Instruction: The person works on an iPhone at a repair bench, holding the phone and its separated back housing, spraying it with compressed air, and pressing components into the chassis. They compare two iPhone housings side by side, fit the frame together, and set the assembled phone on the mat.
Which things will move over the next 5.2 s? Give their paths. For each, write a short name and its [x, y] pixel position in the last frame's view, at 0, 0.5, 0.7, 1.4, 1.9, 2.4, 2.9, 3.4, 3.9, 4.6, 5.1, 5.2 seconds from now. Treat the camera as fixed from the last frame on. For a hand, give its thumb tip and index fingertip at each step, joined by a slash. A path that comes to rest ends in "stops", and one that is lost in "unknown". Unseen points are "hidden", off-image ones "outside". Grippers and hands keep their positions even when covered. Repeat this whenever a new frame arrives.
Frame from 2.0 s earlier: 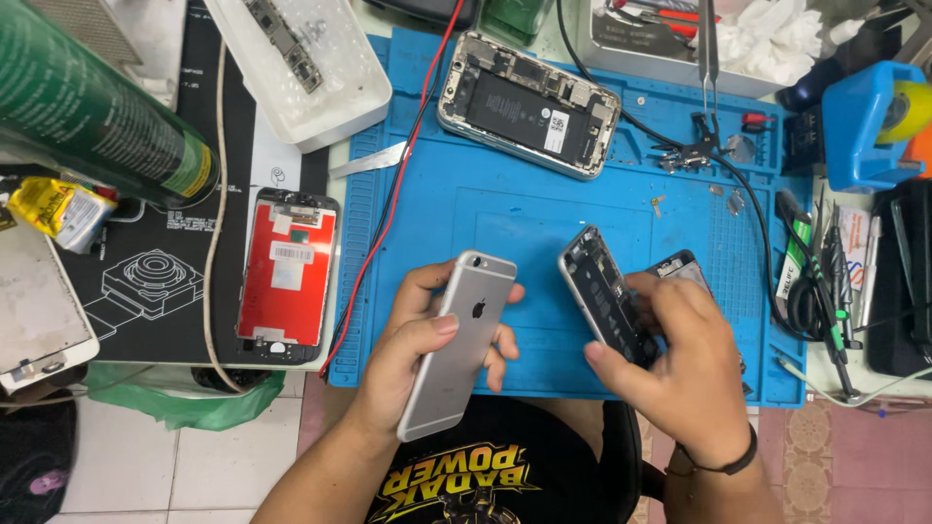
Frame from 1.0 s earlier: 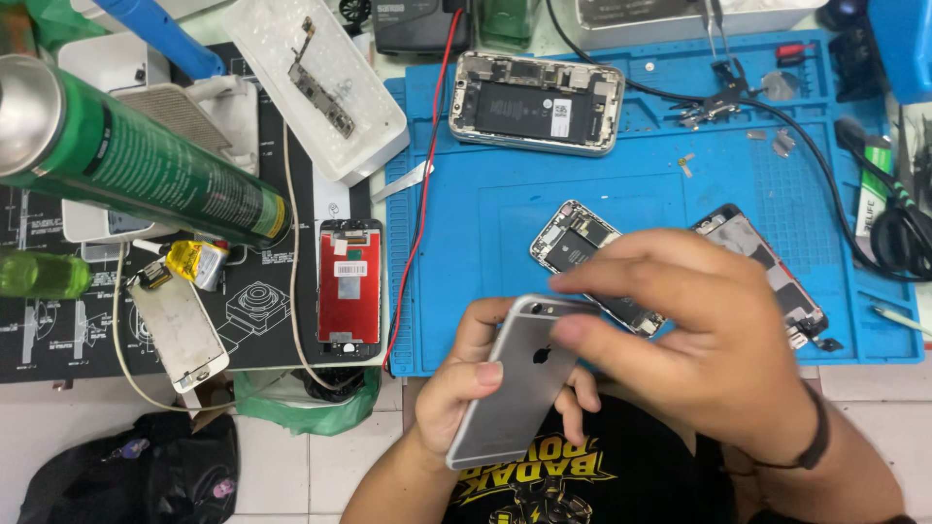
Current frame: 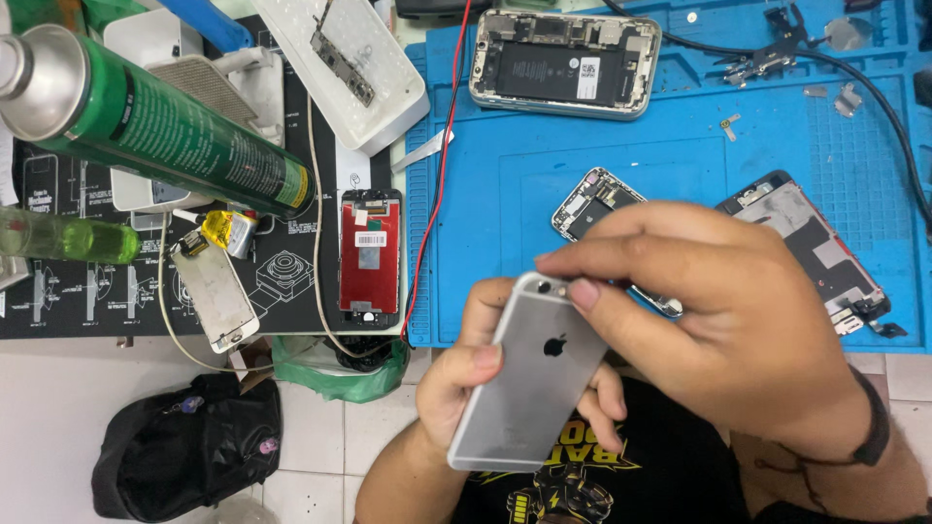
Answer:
empty silver iPhone back housing: [530, 374] [474, 291] [449, 260] [474, 267] [488, 263] [485, 239] [472, 247] [474, 279] [475, 283] [494, 269] [490, 277] [498, 288]
opened gray iPhone with battery: [623, 240] [626, 243] [624, 236] [777, 211] [704, 230] [675, 204] [697, 202] [690, 227] [679, 229] [654, 213] [637, 209] [632, 208]
left hand: [486, 350]/[530, 295] [428, 262]/[466, 214] [406, 226]/[436, 169] [436, 233]/[468, 181] [446, 235]/[477, 178] [443, 212]/[475, 145] [427, 227]/[460, 171] [435, 257]/[466, 196] [437, 260]/[467, 200] [458, 248]/[491, 185] [457, 256]/[493, 194] [460, 266]/[497, 203]
right hand: [583, 292]/[561, 265] [575, 228]/[596, 174] [600, 290]/[638, 182] [910, 205]/[712, 196] [799, 214]/[657, 192] [762, 190]/[630, 181] [799, 192]/[651, 189] [788, 219]/[649, 199] [773, 231]/[643, 200] [636, 260]/[666, 167] [620, 244]/[640, 178] [618, 244]/[629, 201]

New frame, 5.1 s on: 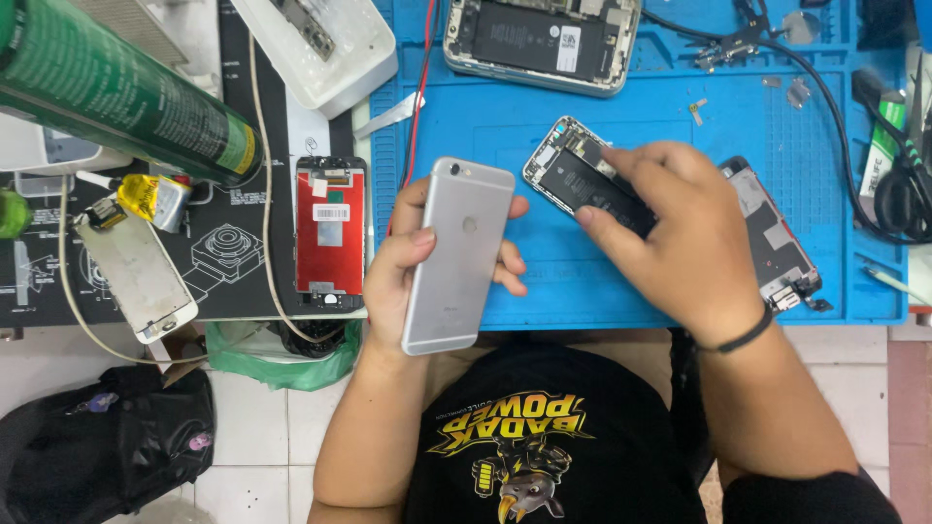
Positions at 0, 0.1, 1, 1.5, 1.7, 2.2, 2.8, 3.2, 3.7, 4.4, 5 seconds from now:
empty silver iPhone back housing: [457, 256] [465, 267] [544, 327] [549, 328] [554, 329] [560, 328] [564, 329] [562, 327] [562, 335] [552, 344] [521, 284]
left hand: [424, 234]/[460, 169] [427, 244]/[465, 179] [576, 338]/[556, 265] [593, 346]/[576, 269] [598, 354]/[588, 278] [605, 361]/[600, 290] [608, 370]/[613, 297] [621, 370]/[590, 276] [560, 344]/[533, 254] [554, 352]/[553, 279] [519, 297]/[494, 227]
right hand: [584, 224]/[605, 159] [584, 224]/[596, 182] [590, 271]/[616, 222] [607, 275]/[623, 242] [616, 282]/[629, 249] [631, 297]/[633, 262] [644, 304]/[638, 269] [630, 312]/[634, 269] [639, 292]/[639, 257] [612, 288]/[614, 259] [599, 329]/[583, 286]

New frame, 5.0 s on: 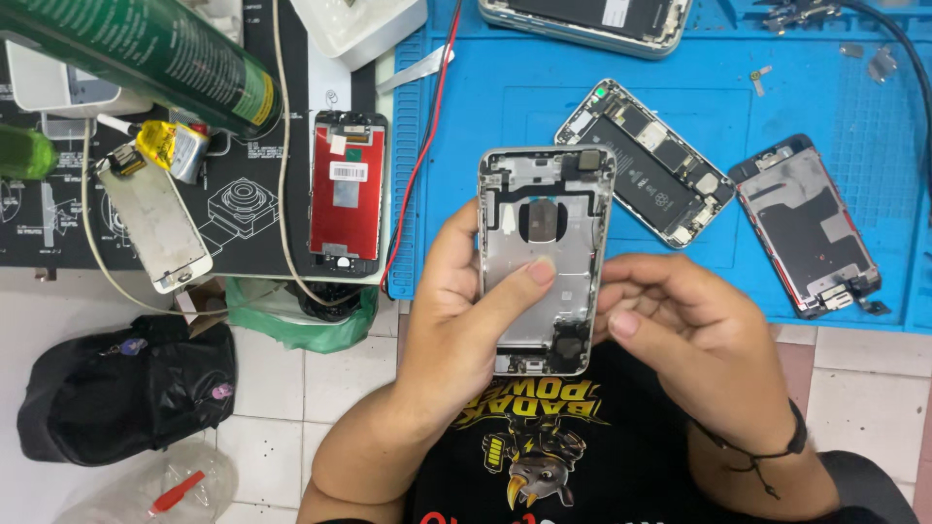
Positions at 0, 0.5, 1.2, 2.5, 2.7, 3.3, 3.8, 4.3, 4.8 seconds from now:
empty silver iPhone back housing: [542, 262] [544, 271] [548, 290] [586, 308] [597, 302] [601, 298] [587, 302] [590, 302] [525, 253]
left hand: [539, 275]/[519, 200] [542, 284]/[520, 207] [550, 298]/[543, 224] [527, 306]/[569, 249] [530, 315]/[578, 268] [527, 311]/[581, 279] [508, 298]/[570, 279] [509, 295]/[573, 279] [501, 264]/[523, 233]
right hand: [621, 315]/[608, 269] [604, 329]/[596, 287] [602, 318]/[629, 257] [623, 297]/[637, 237] [634, 293]/[655, 225] [640, 294]/[675, 223] [629, 296]/[658, 227] [630, 297]/[661, 228] [611, 296]/[606, 231]

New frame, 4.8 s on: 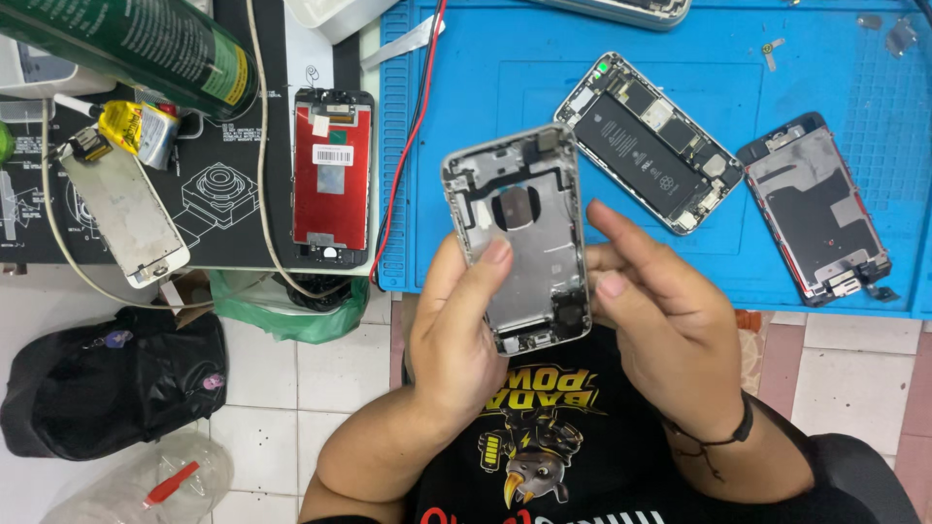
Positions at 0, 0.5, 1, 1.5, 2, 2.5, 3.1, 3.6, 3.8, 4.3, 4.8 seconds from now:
empty silver iPhone back housing: [521, 240] [474, 209] [466, 214] [458, 217] [481, 224] [507, 229] [524, 234] [534, 230] [531, 225] [485, 191] [483, 188]
left hand: [497, 252]/[519, 219] [452, 230]/[468, 163] [433, 234]/[506, 190] [427, 238]/[516, 203] [452, 218]/[494, 186] [482, 227]/[513, 196] [500, 233]/[539, 208] [510, 235]/[550, 199] [505, 231]/[547, 192] [463, 188]/[523, 162] [460, 180]/[526, 157]
right hand: [610, 284]/[604, 216] [574, 307]/[565, 242] [572, 304]/[561, 252] [572, 309]/[571, 262] [544, 335]/[518, 297] [530, 371]/[475, 325] [533, 379]/[482, 337] [534, 375]/[480, 328] [540, 362]/[493, 313] [740, 109]/[753, 49] [774, 31]/[768, 5]

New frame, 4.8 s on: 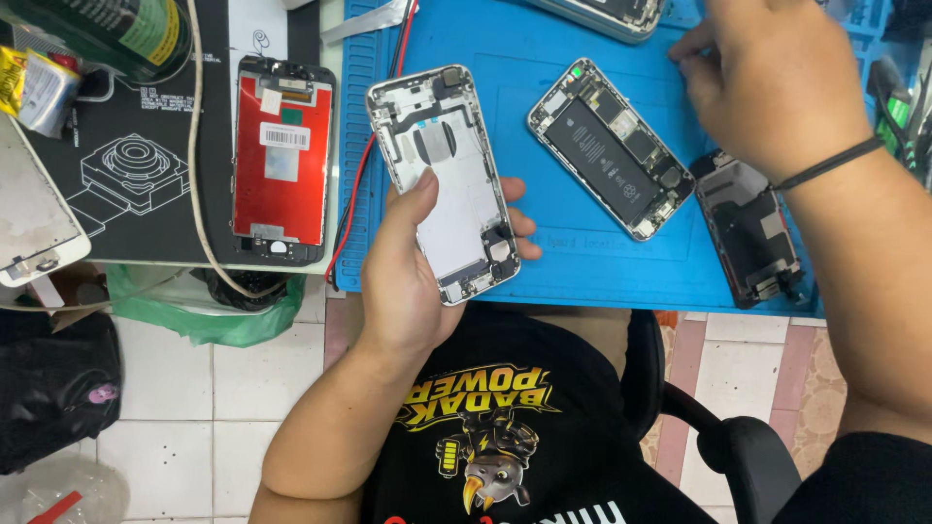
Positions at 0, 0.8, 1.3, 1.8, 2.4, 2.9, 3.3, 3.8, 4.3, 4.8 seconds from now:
empty silver iPhone back housing: [444, 185] [458, 203] [481, 241] [481, 269] [467, 278] [472, 262] [477, 221] [471, 214] [467, 222] [472, 227]
left hand: [422, 175]/[487, 156] [452, 214]/[481, 164] [498, 258]/[525, 209] [473, 238]/[482, 207] [472, 240]/[459, 212] [479, 248]/[471, 204] [486, 225]/[472, 172] [478, 222]/[461, 170] [474, 230]/[456, 177] [483, 234]/[469, 181]
right hand: [707, 58]/[706, 34] [622, 276]/[627, 232] [550, 322]/[544, 281] [556, 341]/[549, 300] [543, 354]/[538, 314] [548, 340]/[544, 302] [556, 301]/[555, 264] [556, 284]/[555, 255] [551, 297]/[553, 261] [555, 298]/[559, 264]

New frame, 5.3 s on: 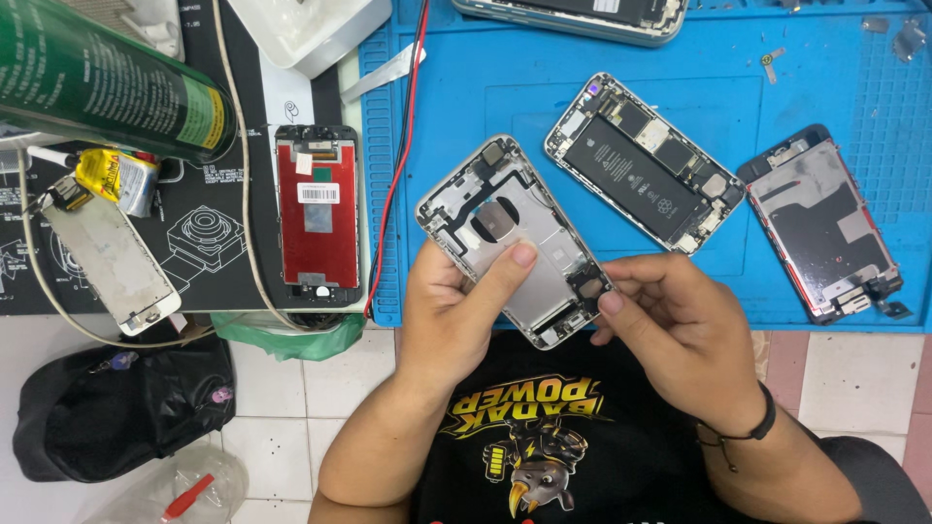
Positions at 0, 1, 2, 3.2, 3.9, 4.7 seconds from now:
empty silver iPhone back housing: [514, 243] [514, 245] [518, 288] [524, 289] [526, 287] [575, 270]
left hand: [522, 256]/[516, 218] [527, 256]/[523, 222] [525, 295]/[535, 246] [529, 296]/[543, 258] [532, 290]/[547, 249] [504, 260]/[546, 225]
right hand: [609, 303]/[606, 271] [607, 299]/[604, 277] [573, 287]/[585, 249] [579, 282]/[590, 248] [578, 281]/[589, 239] [526, 332]/[652, 174]

